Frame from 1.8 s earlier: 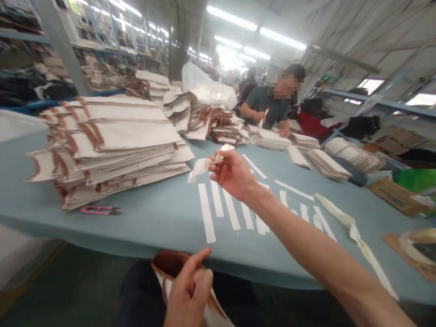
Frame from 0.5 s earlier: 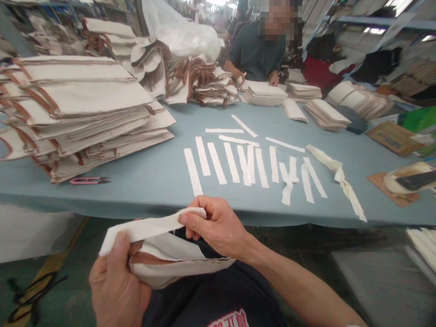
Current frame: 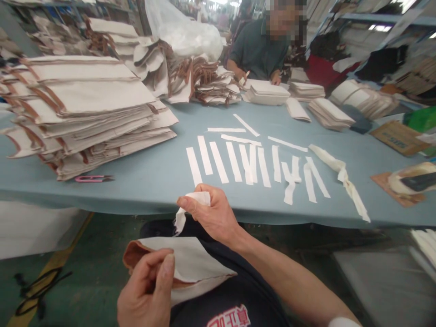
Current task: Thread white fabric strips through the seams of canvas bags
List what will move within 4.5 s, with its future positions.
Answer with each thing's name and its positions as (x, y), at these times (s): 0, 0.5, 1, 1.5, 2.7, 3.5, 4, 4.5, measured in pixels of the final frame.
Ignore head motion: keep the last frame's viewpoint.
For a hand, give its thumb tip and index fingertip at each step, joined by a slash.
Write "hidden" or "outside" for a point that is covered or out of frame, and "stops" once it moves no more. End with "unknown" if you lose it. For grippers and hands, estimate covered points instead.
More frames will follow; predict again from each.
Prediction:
white canvas bag with brown trim: (183, 268) (186, 260) (186, 264) (189, 265) (177, 258) (136, 213) (133, 212) (133, 208)
white fabric strip: (192, 202) (180, 222) (179, 229) (187, 224) (199, 205) (224, 163) (245, 182) (288, 223)
white fabric strip: hidden hidden hidden hidden (164, 213) (162, 168) (166, 169) (161, 171)
left hand: (173, 255)/(171, 255) (170, 222)/(176, 234) (169, 226)/(173, 243) (173, 231)/(183, 235) (148, 218)/(155, 237) (141, 174)/(133, 179) (140, 172)/(131, 173) (118, 170)/(115, 178)
right hand: (169, 201)/(196, 210) (180, 213)/(178, 242) (178, 238)/(183, 245) (182, 233)/(187, 240) (205, 199)/(212, 214) (255, 154)/(261, 167) unknown

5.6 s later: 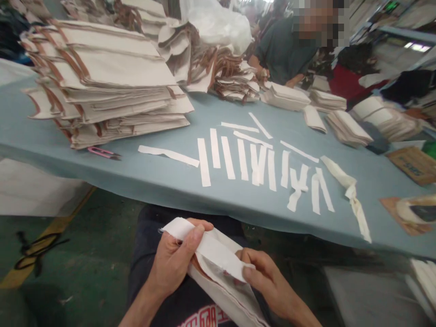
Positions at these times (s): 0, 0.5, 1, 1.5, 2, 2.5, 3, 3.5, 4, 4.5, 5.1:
white canvas bag with brown trim: (221, 286) (234, 294) (227, 302) (199, 275) (187, 282) (196, 249) (183, 237) (182, 244) (186, 245) (188, 248) (182, 247)
white fabric strip: (210, 247) (206, 246) (193, 241) (193, 234) (186, 261) (216, 239) (203, 231) (196, 227) (197, 225) (196, 227) (193, 229)
left hand: (202, 227)/(210, 232) (220, 253)/(233, 258) (213, 255)/(212, 279) (139, 242)/(167, 244) (137, 276)/(151, 299) (176, 248)/(183, 257) (188, 228)/(199, 234) (182, 227)/(189, 232) (184, 230)/(187, 232) (188, 227)/(188, 234) (180, 231)/(184, 237)
right hand: (240, 267)/(252, 280) (212, 245)/(208, 243) (191, 236)/(195, 246) (186, 228)/(192, 237) (182, 256)/(187, 267) (209, 238)/(216, 245) (194, 229)/(202, 234) (186, 225)/(198, 230) (186, 225)/(196, 229) (185, 229)/(196, 230) (183, 227)/(193, 230)

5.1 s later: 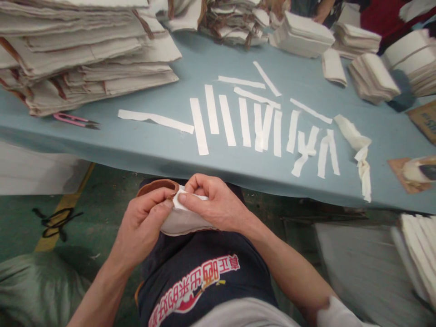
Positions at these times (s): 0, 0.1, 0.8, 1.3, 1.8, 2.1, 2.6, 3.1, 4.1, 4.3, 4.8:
white canvas bag with brown trim: (177, 218) (178, 218) (174, 219) (176, 216) (169, 208) (166, 209) (175, 254) (174, 266) (183, 249) (185, 251) (176, 257)
white fabric strip: (187, 199) (186, 199) (184, 206) (188, 205) (178, 215) (166, 226) (161, 281) (144, 306) (170, 268) (168, 276) (161, 289)
left hand: (173, 202)/(179, 207) (173, 201)/(178, 212) (165, 210)/(172, 209) (172, 208)/(174, 213) (164, 206)/(161, 216) (156, 209)/(158, 215) (137, 225)/(140, 237) (143, 224)/(149, 225) (155, 215)/(160, 220) (163, 225)/(158, 231) (145, 234)/(154, 250)
right hand: (174, 198)/(188, 200) (173, 200)/(187, 201) (171, 208)/(184, 209) (176, 209)/(189, 209) (167, 221)/(173, 215) (161, 221)/(170, 220) (153, 212)/(122, 217) (129, 231)/(165, 217) (174, 199)/(187, 208) (159, 229)/(188, 214) (145, 252)/(175, 232)

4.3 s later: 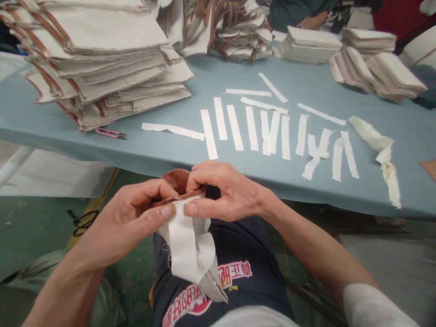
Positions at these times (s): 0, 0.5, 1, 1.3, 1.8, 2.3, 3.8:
white canvas bag with brown trim: (198, 233) (191, 235) (190, 233) (194, 232) (191, 225) (180, 230) (194, 239)
white fabric strip: (184, 250) (179, 258) (178, 255) (180, 252) (194, 246) (197, 254) (194, 282)
left hand: (180, 209)/(175, 215) (167, 215)/(173, 230) (168, 214)/(165, 224) (167, 207)/(164, 223) (178, 201)/(178, 214) (172, 205)/(164, 219) (192, 220)/(154, 242)
right hand: (177, 211)/(200, 203) (167, 226)/(189, 217) (161, 218)/(189, 212) (167, 217)/(187, 209) (181, 207)/(192, 202) (172, 208)/(199, 203) (191, 220)/(193, 231)

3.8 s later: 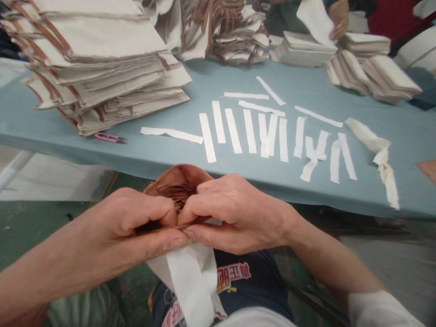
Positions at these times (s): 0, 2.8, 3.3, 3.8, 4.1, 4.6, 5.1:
white canvas bag with brown trim: hidden (67, 1) (67, 1) (70, 10) (77, 21) outside outside
left hand: (189, 227)/(151, 249) (88, 152)/(95, 155) (67, 104)/(78, 111) (30, 38)/(27, 24) (38, 45)/(36, 30) (65, 54)/(23, 6) (71, 40)/(63, 40)
right hand: (188, 227)/(191, 237) (175, 203)/(175, 203) (167, 140)/(170, 144) (82, 36)/(78, 22) (95, 34)/(95, 35) outside outside

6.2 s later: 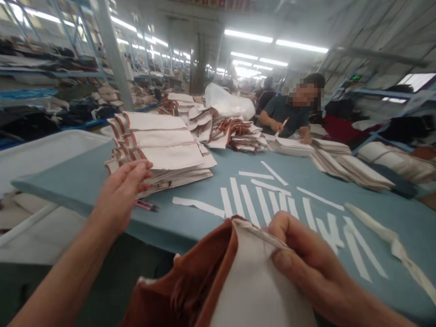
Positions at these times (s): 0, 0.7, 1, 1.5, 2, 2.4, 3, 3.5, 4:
white canvas bag with brown trim: (228, 282) outside outside (265, 320) (229, 308) (219, 307) outside (213, 324) outside
right hand: (267, 247)/(277, 254) (262, 312)/outside outside (261, 323)/(252, 306) (228, 320)/(240, 325) outside outside outside outside

